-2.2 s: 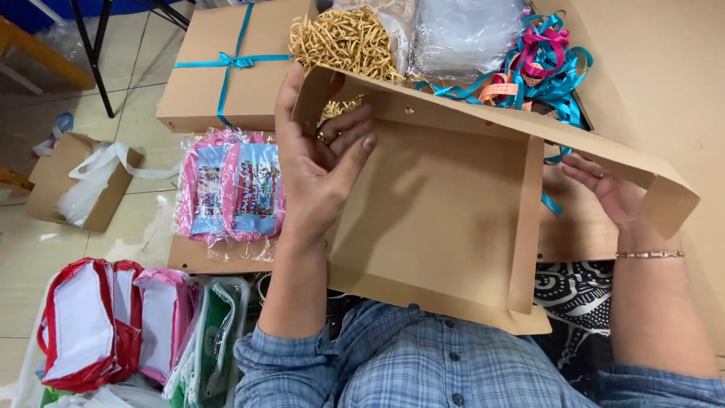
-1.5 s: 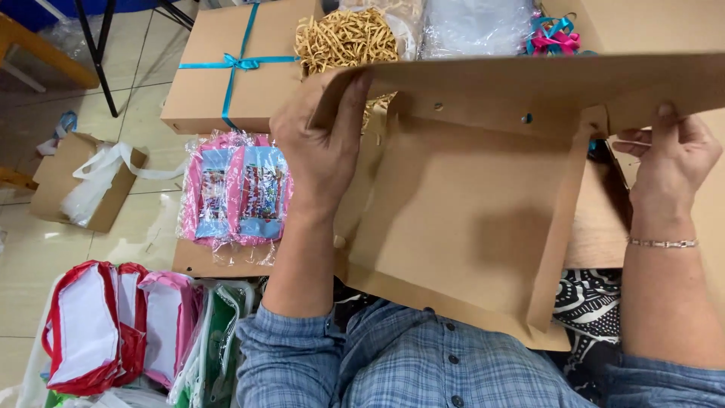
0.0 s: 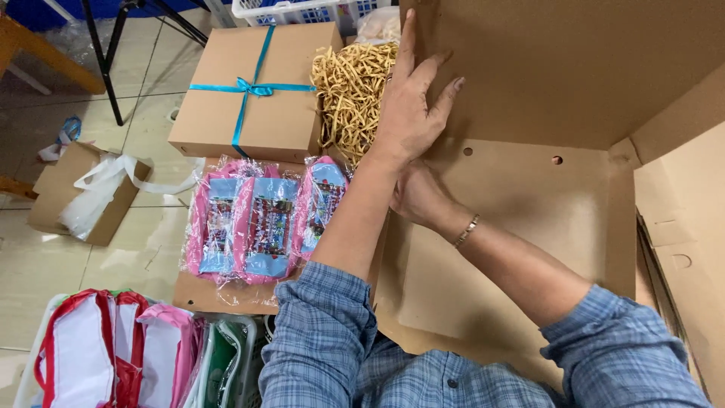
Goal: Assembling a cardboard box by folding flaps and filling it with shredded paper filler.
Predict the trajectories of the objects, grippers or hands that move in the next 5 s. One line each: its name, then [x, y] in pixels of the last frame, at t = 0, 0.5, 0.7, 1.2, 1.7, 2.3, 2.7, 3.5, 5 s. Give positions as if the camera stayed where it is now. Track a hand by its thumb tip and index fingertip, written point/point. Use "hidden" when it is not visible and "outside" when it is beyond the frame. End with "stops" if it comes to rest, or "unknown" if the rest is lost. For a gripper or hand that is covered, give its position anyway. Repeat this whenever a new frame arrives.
large clump of shredded paper: [351, 95] [351, 95] [358, 78] [365, 76] [377, 77] [375, 80] [378, 78] [376, 81] [380, 90]
loose bunch of shredded paper: hidden hidden hidden hidden hidden hidden [412, 119] [472, 169] [472, 169]
left hand: [459, 83]/[452, 57] [459, 85]/[454, 48] [460, 75]/[455, 61] [448, 67]/[443, 34] [380, 93]/[346, 89] [358, 98]/[354, 101] [359, 89]/[350, 92] [390, 84]/[342, 93] [391, 96]/[363, 107]
right hand: [384, 186]/[383, 177] [364, 144]/[365, 140] [372, 138]/[373, 135] [409, 137]/[397, 127] [386, 133]/[391, 78] [386, 138]/[381, 130] [432, 175]/[426, 171] [395, 150]/[415, 99] [454, 174]/[475, 114]

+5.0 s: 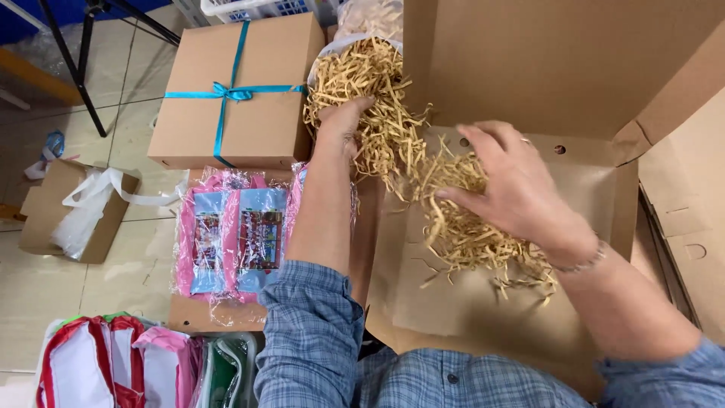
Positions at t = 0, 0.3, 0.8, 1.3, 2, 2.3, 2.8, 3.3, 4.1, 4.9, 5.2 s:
large clump of shredded paper: [360, 96] [353, 90] [356, 96] [367, 100] [365, 107] [361, 105] [341, 112] [397, 138] [346, 98] [365, 111] [371, 116]
loose bunch of shredded paper: [476, 227] [476, 227] [476, 227] [486, 248] [490, 251] [487, 250] [485, 250] [514, 255] [500, 243] stops
left hand: [372, 103]/[345, 114] [374, 101]/[345, 115] [358, 115]/[333, 114] [335, 98]/[325, 92] [379, 183]/[416, 142] [360, 143]/[363, 131] [315, 92]/[312, 78] [344, 173]/[342, 116] [380, 117]/[343, 65] [411, 102]/[408, 98] [386, 117]/[393, 112]
right hand: [444, 194]/[462, 127] [381, 159]/[388, 82] [399, 168]/[407, 167] [526, 268]/[515, 264] [513, 283]/[519, 217] [518, 281]/[515, 223] [511, 281]/[512, 222] [553, 279]/[559, 209] [506, 301]/[525, 241] [504, 304]/[516, 244] [505, 302]/[518, 243]

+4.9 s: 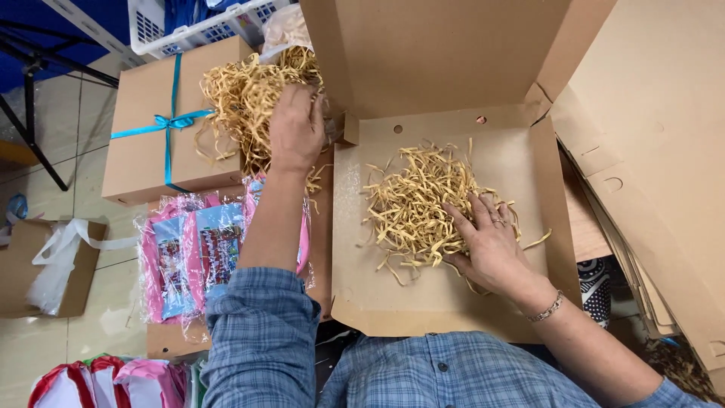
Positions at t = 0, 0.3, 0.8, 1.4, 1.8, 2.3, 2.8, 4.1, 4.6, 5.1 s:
large clump of shredded paper: [258, 104] [263, 106] [267, 117] stops
loose bunch of shredded paper: [426, 206] [426, 206] [437, 204] [467, 218] [444, 240] [438, 217] [450, 215] [451, 235] [455, 235] [452, 241]
left hand: [320, 96]/[318, 93] [300, 114]/[306, 108] [436, 216]/[431, 197] [359, 236]/[359, 218] [384, 236]/[390, 219] [410, 266]/[408, 219] [428, 265]/[429, 233] [397, 259]/[395, 239] [406, 263]/[394, 223] [382, 252]/[379, 244]
right hand: [448, 260]/[445, 204] [448, 259]/[446, 202] [452, 259]/[446, 206] [557, 212]/[541, 183] [504, 205]/[506, 228] [447, 260]/[450, 231] [467, 256]/[458, 207] [472, 206]/[459, 197] [480, 251]/[478, 229] [505, 234]/[501, 222]

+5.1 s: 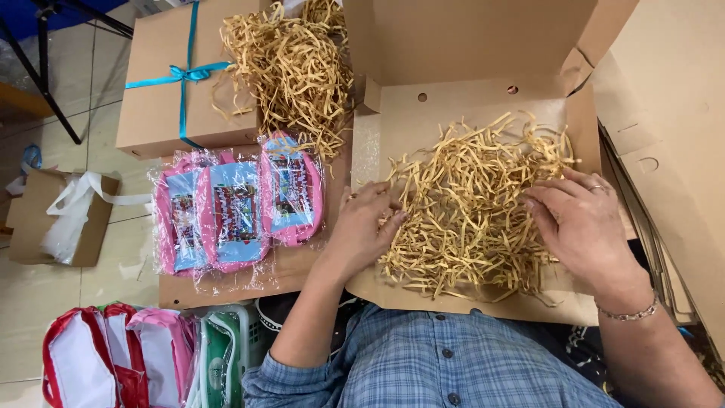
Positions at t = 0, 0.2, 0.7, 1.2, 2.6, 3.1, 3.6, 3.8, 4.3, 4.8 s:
large clump of shredded paper: [289, 75] [289, 75] [276, 60] [266, 52] [269, 76] [280, 67] [276, 75] [282, 74] [277, 80] [284, 81]
loose bunch of shredded paper: [473, 211] [463, 209] [456, 209] stops
handful of shredded paper: hidden hidden hidden hidden hidden hidden [316, 57] [318, 62] [350, 52] outside
left hand: [401, 218]/[398, 211] [338, 165]/[329, 154] [305, 97]/[267, 69] [305, 89]/[295, 77] [255, 97]/[247, 106] [301, 99]/[246, 54] [287, 92]/[294, 94] [316, 93]/[302, 69] [279, 94]/[275, 72] [276, 92]/[278, 75]
right hand: [532, 205]/[528, 193] [493, 185]/[486, 168] [343, 104]/[333, 71] [315, 74]/[302, 74] [329, 81]/[314, 66] [339, 68]/[324, 47] [328, 81]/[318, 44] [313, 94]/[311, 48] [354, 56]/[344, 39] outside

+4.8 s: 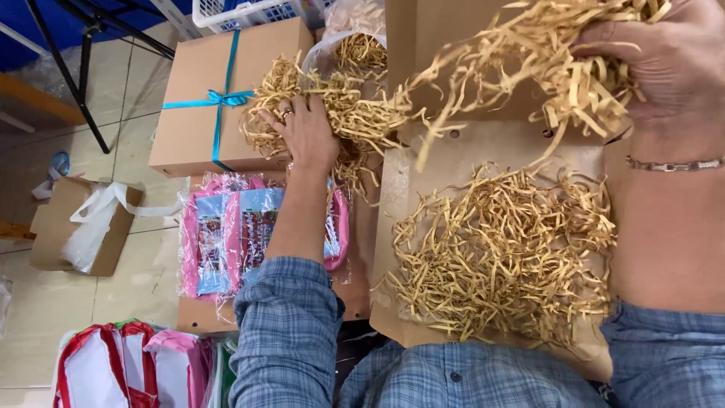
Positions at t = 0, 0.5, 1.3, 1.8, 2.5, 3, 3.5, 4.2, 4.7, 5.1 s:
handful of shredded paper: [561, 59] [581, 183] [493, 179] [498, 179] hidden hidden hidden hidden hidden hidden
left hand: [314, 124]/[317, 106] [466, 198]/[421, 105] [447, 178]/[410, 150] [493, 223]/[484, 184] [479, 186]/[471, 173] [390, 162]/[394, 162] [322, 151]/[339, 142] [320, 151]/[326, 132] [355, 138]/[326, 109] [304, 133]/[299, 116]
right hand: [583, 22]/[596, 20] [574, 179]/[560, 173] [536, 159]/[541, 143] [533, 198]/[543, 173] [545, 263]/[541, 228] [531, 269]/[535, 239] [436, 210]/[452, 125] [340, 175]/[369, 126] [345, 114]/[337, 117] [374, 182]/[379, 150]

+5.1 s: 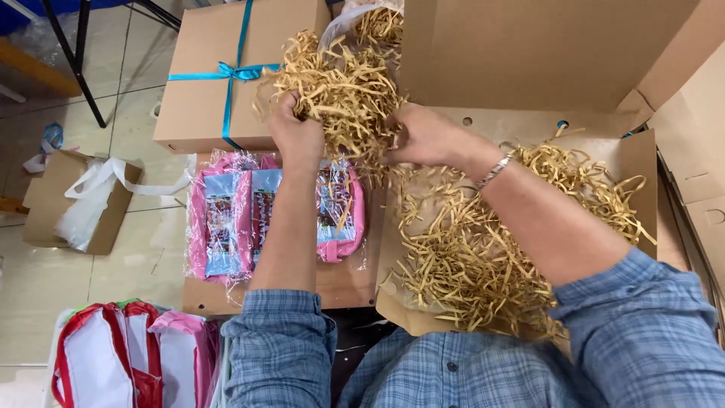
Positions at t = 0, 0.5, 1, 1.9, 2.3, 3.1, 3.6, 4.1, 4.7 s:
large clump of shredded paper: [338, 95] [336, 93] [333, 82] [353, 80] [351, 80] [366, 68] [376, 59] [395, 54] [386, 67]
left hand: [312, 111]/[308, 92] [326, 110]/[319, 92] [370, 117]/[334, 82] [368, 143]/[357, 125] [356, 140]/[353, 134] [372, 149]/[358, 138] [357, 132]/[334, 74] [352, 133]/[362, 129] [348, 102]/[347, 89]
right hand: [384, 165]/[389, 132] [392, 156]/[400, 122] [355, 103]/[367, 81] [390, 88]/[397, 64] [389, 91]/[396, 65] [420, 57]/[414, 27] [422, 48]/[420, 23] [459, 5]/outside [417, 56]/[420, 40]

